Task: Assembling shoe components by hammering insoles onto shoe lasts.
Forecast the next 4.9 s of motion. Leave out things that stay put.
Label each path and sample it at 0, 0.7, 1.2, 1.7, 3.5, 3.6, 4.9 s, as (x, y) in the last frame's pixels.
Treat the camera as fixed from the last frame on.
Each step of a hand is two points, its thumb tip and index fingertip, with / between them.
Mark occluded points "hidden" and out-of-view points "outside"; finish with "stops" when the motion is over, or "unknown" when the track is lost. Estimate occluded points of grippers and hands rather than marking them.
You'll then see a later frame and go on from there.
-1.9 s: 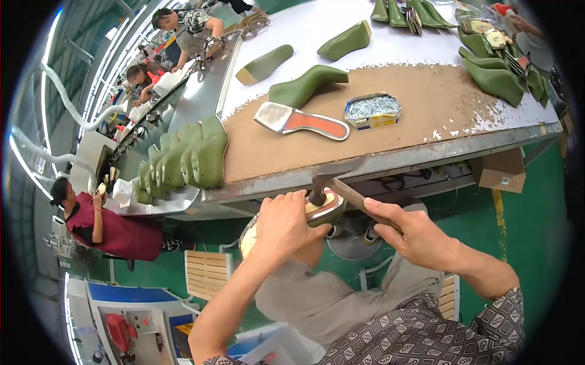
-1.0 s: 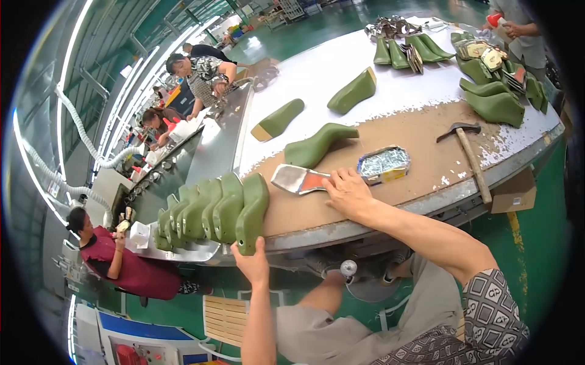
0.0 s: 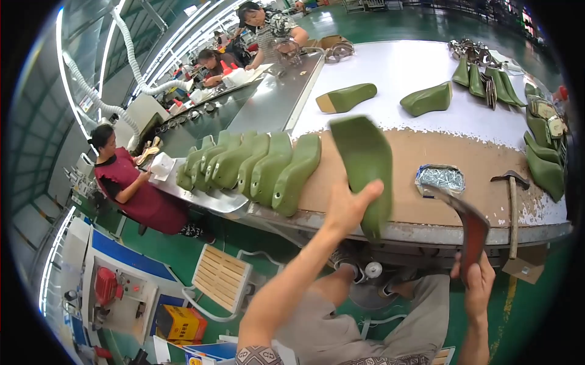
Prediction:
wooden-handled hammer: (513, 206) (513, 206) (513, 206) (513, 206) (455, 246) (456, 248) (420, 251)
green shoe last: (366, 172) (328, 267) (328, 262) (320, 262) (353, 271) stops
orange and cream insole: (468, 224) (332, 258) (324, 254) (318, 255) (358, 269) stops
left hand: (379, 183)/(375, 174) (281, 229)/(273, 216) (433, 186)/(438, 176) (428, 168)/(427, 167) (365, 262)/(367, 256) (367, 262)/(370, 256) (360, 281)/(359, 252)
right hand: (473, 261)/(460, 256) (375, 270)/(369, 238) (358, 272)/(357, 254) (355, 272)/(351, 258) (466, 293)/(471, 260) (464, 300)/(471, 266) (441, 296)/(437, 263)

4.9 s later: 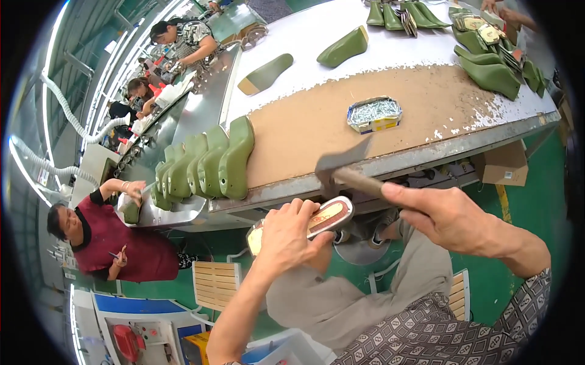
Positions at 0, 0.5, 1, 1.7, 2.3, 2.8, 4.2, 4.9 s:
wooden-handled hammer: (364, 182) (378, 144) (465, 88) (397, 166) (357, 186) (456, 117) (448, 99) (392, 176)
green shoe last: (303, 228) (301, 230) (299, 233) (302, 228) (301, 228) (272, 179) (260, 162) (293, 149)
orange and cream insole: (306, 222) (305, 223) (302, 227) (305, 223) (306, 222) (249, 178) (264, 141) (273, 145)
left hand: (328, 237)/(315, 209) (323, 237)/(310, 212) (325, 238)/(311, 213) (327, 236)/(309, 199) (326, 238)/(290, 185) (289, 195)/(258, 164) (259, 138)/(250, 134) (263, 148)/(285, 139)
right hand: (411, 220)/(389, 188) (426, 206)/(418, 162) (436, 199)/(442, 156) (406, 223)/(402, 183) (392, 228)/(376, 191) (479, 144)/(475, 122) (466, 128)/(457, 111) (396, 218)/(391, 216)

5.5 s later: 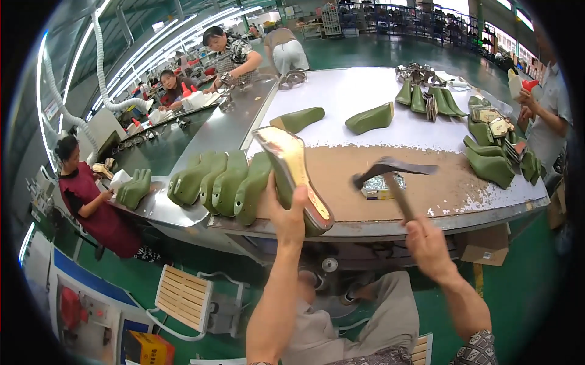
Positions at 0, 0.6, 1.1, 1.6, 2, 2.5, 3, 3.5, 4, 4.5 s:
wooden-handled hammer: (397, 192) (452, 181) (446, 175) (451, 181) stops
green shoe last: (289, 187) (280, 187) (274, 190) stops
green shoe last with tan toe: (298, 120) (298, 120) (309, 118) (365, 146) (365, 146) (365, 146) (365, 146) (365, 146) (365, 146) (357, 142)
green shoe last with tan toe: (370, 120) (370, 120) (370, 120) (370, 120) (376, 128) (374, 120) (318, 220) (406, 240) (359, 222) (316, 176)
left hand: (302, 186)/(276, 170) (285, 168)/(274, 151) (307, 127)/(290, 115) (356, 119)/(342, 117) (378, 131)/(366, 122) (364, 94)/(371, 108) (300, 206)/(321, 206) (394, 262)/(394, 206) (354, 222)/(329, 198) (320, 199)/(301, 186)
right hand: (407, 225)/(407, 231) (458, 205)/(461, 193) (454, 211)/(457, 195) (447, 212)/(452, 197) (446, 214)/(450, 198) (452, 207)/(455, 197) (403, 226)/(380, 236) (425, 293)/(386, 270) (364, 254)/(374, 217) (362, 164)/(377, 142)

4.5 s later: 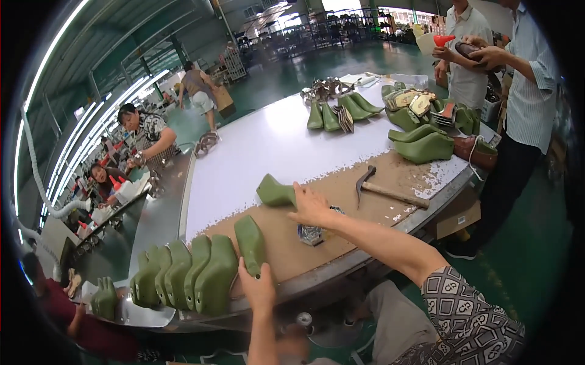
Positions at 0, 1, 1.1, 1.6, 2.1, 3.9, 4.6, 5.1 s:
green shoe last with tan toe: (250, 245) (257, 187) (253, 186) (260, 192) stops
pair of green lasts with insoles: (173, 272) (173, 272) (173, 272) (173, 272) (173, 272) (173, 272) (135, 287) (127, 280)
pair of green lasts with insoles: (146, 276) (146, 276) (146, 276) (146, 276) (146, 276) (116, 291) stops
left hand: (265, 264)/(243, 257) (277, 208)/(257, 191) (274, 202)/(251, 186) (251, 271)/(240, 257) (209, 313)/(197, 304) (121, 290)/(110, 290) (138, 295)/(126, 297) (235, 293)/(218, 282)
right hand: (292, 211)/(299, 183) (348, 199)/(343, 184) (383, 199)/(383, 188) (392, 199)/(394, 189) (389, 200)/(393, 191) (416, 183)/(420, 177) (405, 179)/(407, 171) (410, 185)/(412, 178)

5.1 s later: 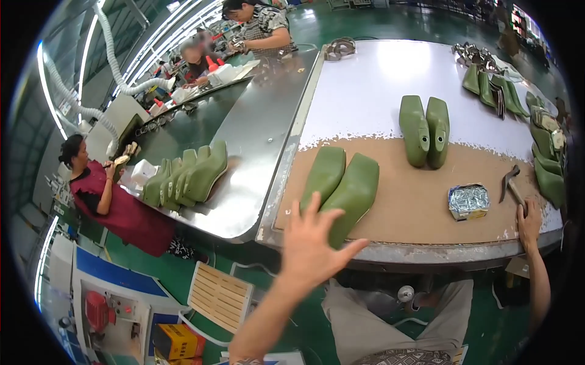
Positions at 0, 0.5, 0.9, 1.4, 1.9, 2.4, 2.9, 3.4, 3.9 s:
green shoe last with insole: (322, 181) (326, 183) (221, 164) (208, 169) stops
green shoe last: (352, 196) (358, 198) (244, 170) (229, 177) stops
green shoe last with tan toe: (437, 130) (437, 130) (437, 130) (437, 130) (437, 130) (437, 130) (424, 132) (374, 128) (380, 124)
green shoe last with tan toe: (414, 130) (414, 130) (414, 130) (414, 130) (414, 130) (414, 130) (417, 113) (361, 112) (338, 125)
stack of insoles: (499, 100) (499, 100) (499, 100) (499, 100) (499, 100) (504, 117) (494, 159) stops
left hand: (353, 234)/(337, 213) (348, 228)/(325, 206) (233, 183)/(212, 176) (334, 180)/(326, 154) (492, 143)/(481, 116) (499, 124)/(486, 118) (420, 138)/(404, 114) (369, 139)/(347, 121) (438, 119)/(425, 101)
right hand: (523, 209)/(526, 204) (523, 207)/(526, 202) (524, 214)/(527, 210) (508, 213)/(514, 208) (500, 222)/(509, 208) (502, 228)/(512, 208) (497, 224)/(508, 202) (501, 221)/(509, 202) (514, 196)/(520, 175)

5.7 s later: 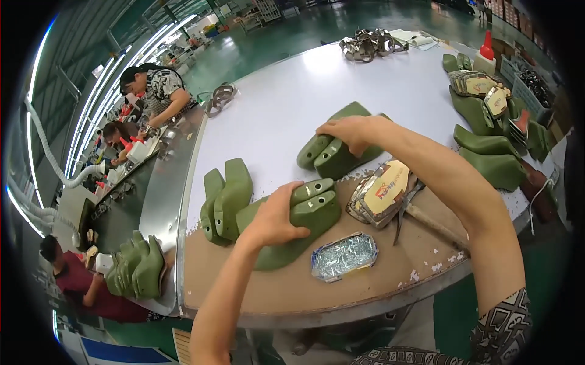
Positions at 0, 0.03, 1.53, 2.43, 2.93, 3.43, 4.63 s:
stack of insoles: (382, 193) (382, 193) (395, 211) (406, 208) stops
green shoe last: (267, 208) (267, 210) (240, 262) (274, 357) (242, 347) (250, 346) (229, 339)
green shoe last: (300, 230) (300, 232) (278, 217) (287, 242) stops
pair of green shoe lasts: (342, 144) (341, 148) (323, 171) stops
orange and cream insole: hidden hidden (400, 195) (327, 326) (248, 347) (239, 345) (223, 345)
left hand: (305, 228)/(292, 181) (302, 234)/(297, 187) (306, 241)/(293, 210) (277, 364)/(261, 334) (194, 349)/(191, 329) (277, 306)/(245, 279) (340, 257)/(335, 253)
right hand: (352, 155)/(322, 133) (352, 155)/(318, 140) (414, 176)/(393, 164) outside/(338, 336) (297, 352)/(273, 335) (281, 345)/(272, 330) (273, 349)/(263, 337)

